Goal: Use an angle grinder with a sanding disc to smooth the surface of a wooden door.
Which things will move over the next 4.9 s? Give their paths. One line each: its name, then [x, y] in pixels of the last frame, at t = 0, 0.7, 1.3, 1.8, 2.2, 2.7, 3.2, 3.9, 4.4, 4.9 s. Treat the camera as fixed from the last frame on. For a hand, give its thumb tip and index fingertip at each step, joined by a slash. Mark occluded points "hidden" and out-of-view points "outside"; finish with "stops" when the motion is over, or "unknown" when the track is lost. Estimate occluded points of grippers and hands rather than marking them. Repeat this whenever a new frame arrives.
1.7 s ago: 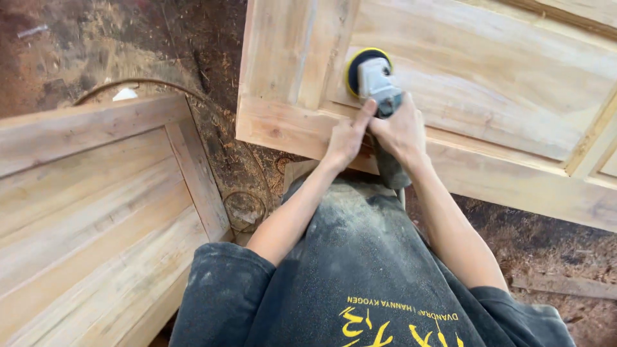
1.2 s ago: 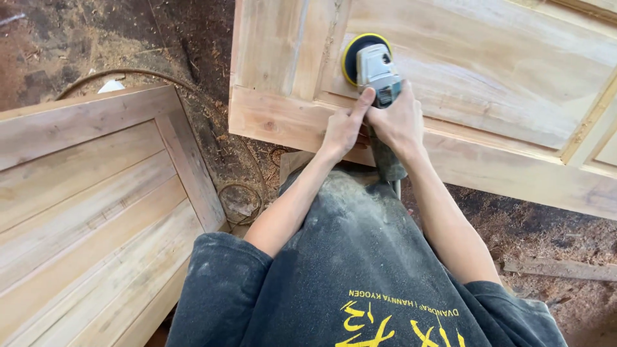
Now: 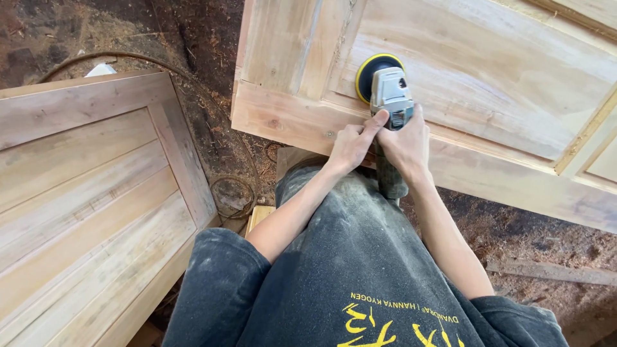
angle grinder with sanding disc: [391, 120] [408, 61] [415, 40] [418, 39] [465, 68] [570, 102] [613, 119] outside [608, 183] outside
left hand: [388, 117]/[380, 143] [402, 46]/[394, 55] [410, 14]/[396, 67] [414, 14]/[409, 53] [480, 42]/[442, 92] [616, 78]/[538, 121] outside/[582, 135] outside [573, 179]/[567, 143] [519, 176]/[536, 153]
right hand: [374, 111]/[396, 115] [390, 61]/[401, 56] [391, 29]/[414, 28] [396, 24]/[415, 28] [442, 54]/[453, 57] [541, 85]/[547, 91] [596, 102]/[592, 113] outside [605, 174]/[601, 179] outside

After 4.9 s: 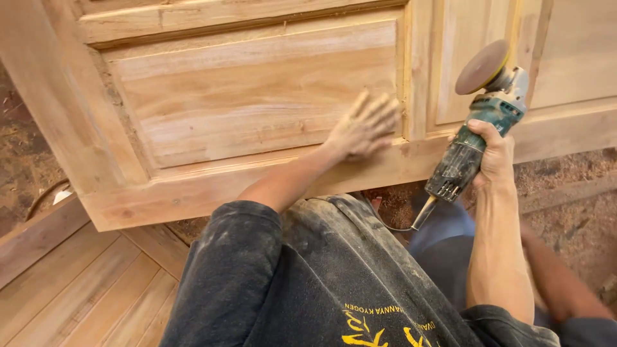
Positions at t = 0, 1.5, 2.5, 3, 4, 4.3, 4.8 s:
angle grinder with sanding disc: [482, 127] [446, 165] [442, 162] [442, 157] [443, 152] [440, 133] [432, 104]
left hand: [391, 143]/[399, 112] [445, 184]/[426, 187] [444, 185]/[425, 191] [443, 178]/[426, 187] [441, 174]/[427, 185] [438, 159]/[428, 170] [432, 141]/[424, 153]
right hand: [474, 123]/[473, 119] [429, 166]/[440, 159] [424, 164]/[433, 157] [423, 160]/[431, 156] [426, 156]/[434, 150] [421, 138]/[429, 134] [413, 106]/[423, 106]

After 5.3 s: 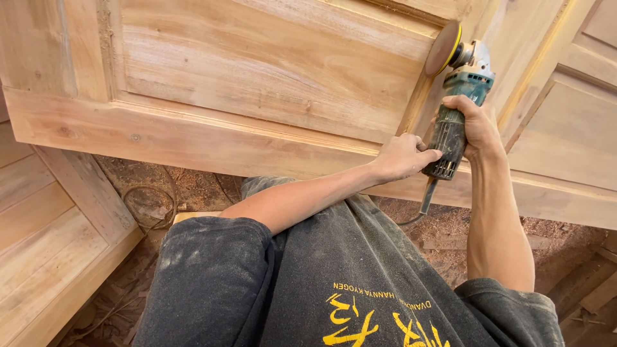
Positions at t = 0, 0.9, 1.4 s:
angle grinder with sanding disc: [459, 104] [454, 117] [414, 192]
left hand: [438, 158]/[425, 157] [431, 169]/[419, 172] [403, 238]/[374, 234]
right hand: [444, 99]/[459, 98] [439, 110]/[454, 106] [398, 185]/[407, 185]

